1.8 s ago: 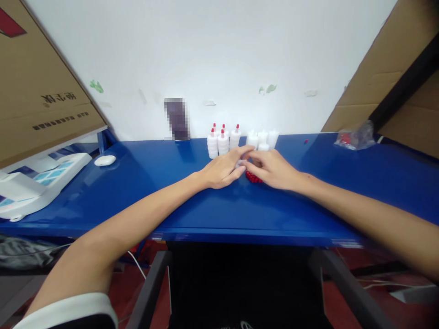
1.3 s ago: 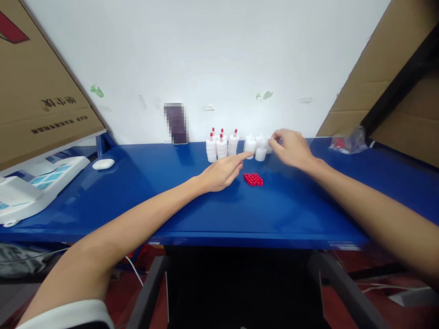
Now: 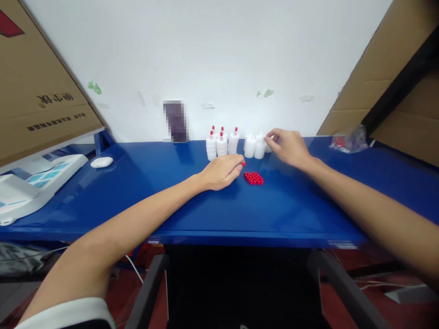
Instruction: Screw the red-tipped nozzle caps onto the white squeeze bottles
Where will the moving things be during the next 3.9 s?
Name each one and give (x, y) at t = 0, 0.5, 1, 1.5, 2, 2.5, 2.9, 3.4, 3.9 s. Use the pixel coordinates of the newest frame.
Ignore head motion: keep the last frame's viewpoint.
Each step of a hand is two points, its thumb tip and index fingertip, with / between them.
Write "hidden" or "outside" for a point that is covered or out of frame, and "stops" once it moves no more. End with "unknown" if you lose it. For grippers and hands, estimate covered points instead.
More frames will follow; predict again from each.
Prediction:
small red tip: (244, 164) (246, 162) (247, 162) (250, 161) (252, 161) (251, 166) (252, 165) (252, 169) (252, 170)
left hand: (241, 166)/(242, 170) (248, 171)/(245, 166) (250, 174)/(243, 174) (248, 173)/(244, 173) (246, 170)/(242, 171) stops
right hand: (266, 139)/(265, 141) (245, 162)/(258, 172) (244, 167)/(253, 172) (243, 165)/(254, 172) (251, 164)/(254, 164) (252, 168)/(252, 168) (252, 165)/(254, 169) (252, 170)/(254, 174) (251, 171)/(252, 174)

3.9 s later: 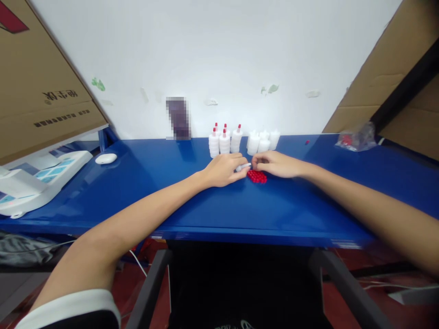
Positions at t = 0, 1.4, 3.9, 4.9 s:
stack of white nozzle caps with red tips: (224, 143) (224, 144) (234, 156) (240, 166)
white nozzle cap: (242, 167) (269, 132) (263, 138) hidden
white nozzle cap: hidden hidden (239, 153) (244, 165)
small red tip: (224, 131) (224, 130) (247, 147) hidden
left hand: (248, 169)/(244, 171) (222, 139)/(220, 121) (243, 158)/(245, 150) (247, 170)/(251, 163)
right hand: (254, 168)/(255, 171) (277, 128)/(275, 130) (260, 323)/(251, 300) (254, 151)/(263, 161)

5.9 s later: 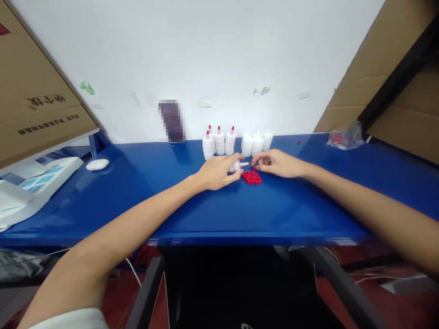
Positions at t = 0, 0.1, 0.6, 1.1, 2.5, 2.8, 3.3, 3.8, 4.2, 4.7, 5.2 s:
white nozzle cap: (239, 165) (239, 165) (241, 167) (244, 155) (266, 152) stops
small red tip: hidden hidden hidden (238, 160) (241, 168) (241, 168) (240, 165) (244, 165) (248, 163) (251, 161) (250, 167)
left hand: (242, 171)/(243, 160) (242, 171)/(243, 159) (247, 174)/(245, 162) (240, 164)/(242, 151) (242, 170)/(245, 159) (242, 171)/(245, 161) (239, 168)/(243, 155) (238, 170)/(239, 167) (241, 173)/(238, 172) stops
right hand: (256, 169)/(252, 169) (255, 170)/(253, 172) (248, 163)/(248, 168) (254, 157)/(249, 159) (262, 159)/(261, 158) (261, 159)/(256, 156) (266, 147)/(264, 152) (241, 169)/(244, 171) (243, 169)/(252, 177) (252, 163)/(251, 164) (256, 167)/(247, 169)

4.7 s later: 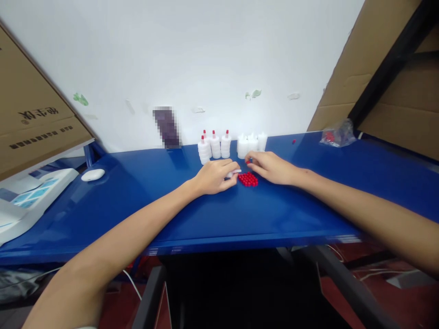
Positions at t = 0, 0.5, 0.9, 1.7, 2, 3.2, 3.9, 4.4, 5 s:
stack of white nozzle caps with red tips: (228, 175) (229, 175) (229, 176) (229, 176) (230, 174) (224, 164) stops
white nozzle cap: (233, 173) (233, 173) (233, 173) (233, 174) (234, 172) (264, 143) (262, 150) stops
small red tip: (248, 164) (246, 170) (244, 172) (246, 173) hidden hidden hidden hidden hidden
left hand: (236, 174)/(236, 174) (236, 176)/(236, 175) (236, 176)/(236, 176) (236, 177)/(236, 176) (239, 176)/(240, 170) (235, 163)/(238, 162) (238, 166)/(237, 166) stops
right hand: (248, 165)/(247, 166) (252, 169)/(244, 171) (255, 170)/(241, 172) (255, 170)/(245, 174) (253, 168)/(244, 171) (271, 140)/(268, 141) (268, 142)/(266, 144) (270, 144)/(273, 138) (270, 147)/(273, 140)

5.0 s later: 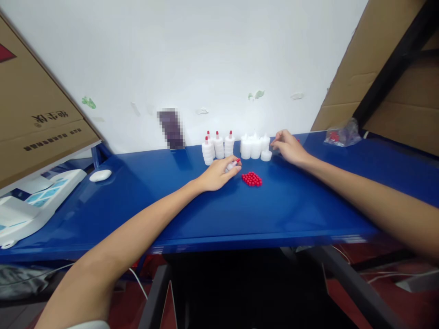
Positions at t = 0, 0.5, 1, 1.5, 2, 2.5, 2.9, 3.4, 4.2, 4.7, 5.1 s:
small red tip: (238, 162) (238, 162) (239, 162) (238, 162) (245, 168) hidden hidden hidden hidden (247, 168) (248, 168)
right hand: (273, 147)/(276, 140) (271, 146)/(268, 147) (270, 151)/(267, 147) (270, 158)/(277, 153) (248, 169)/(265, 181) (244, 171)/(251, 176) (248, 168)/(257, 176) (254, 162)/(255, 163) (254, 168)/(250, 169) (254, 169)/(247, 172) (254, 169)/(245, 170)

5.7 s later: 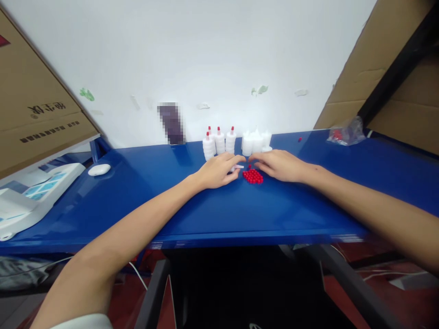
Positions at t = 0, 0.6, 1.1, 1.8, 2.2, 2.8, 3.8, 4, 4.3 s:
white nozzle cap: (237, 167) (237, 168) (237, 168) (237, 166) (238, 169) (276, 143) (267, 144) stops
left hand: (238, 170)/(245, 163) (238, 170)/(245, 163) (238, 170)/(244, 163) (243, 171)/(246, 159) (246, 176)/(246, 160) (244, 170)/(244, 158) (237, 166)/(230, 176) stops
right hand: (258, 164)/(248, 164) (260, 167)/(248, 166) (258, 168)/(246, 170) (275, 161)/(271, 160) (250, 170)/(248, 168) (280, 138)/(288, 147) (271, 139)/(274, 145) (270, 141)/(273, 146) (270, 142)/(272, 150)

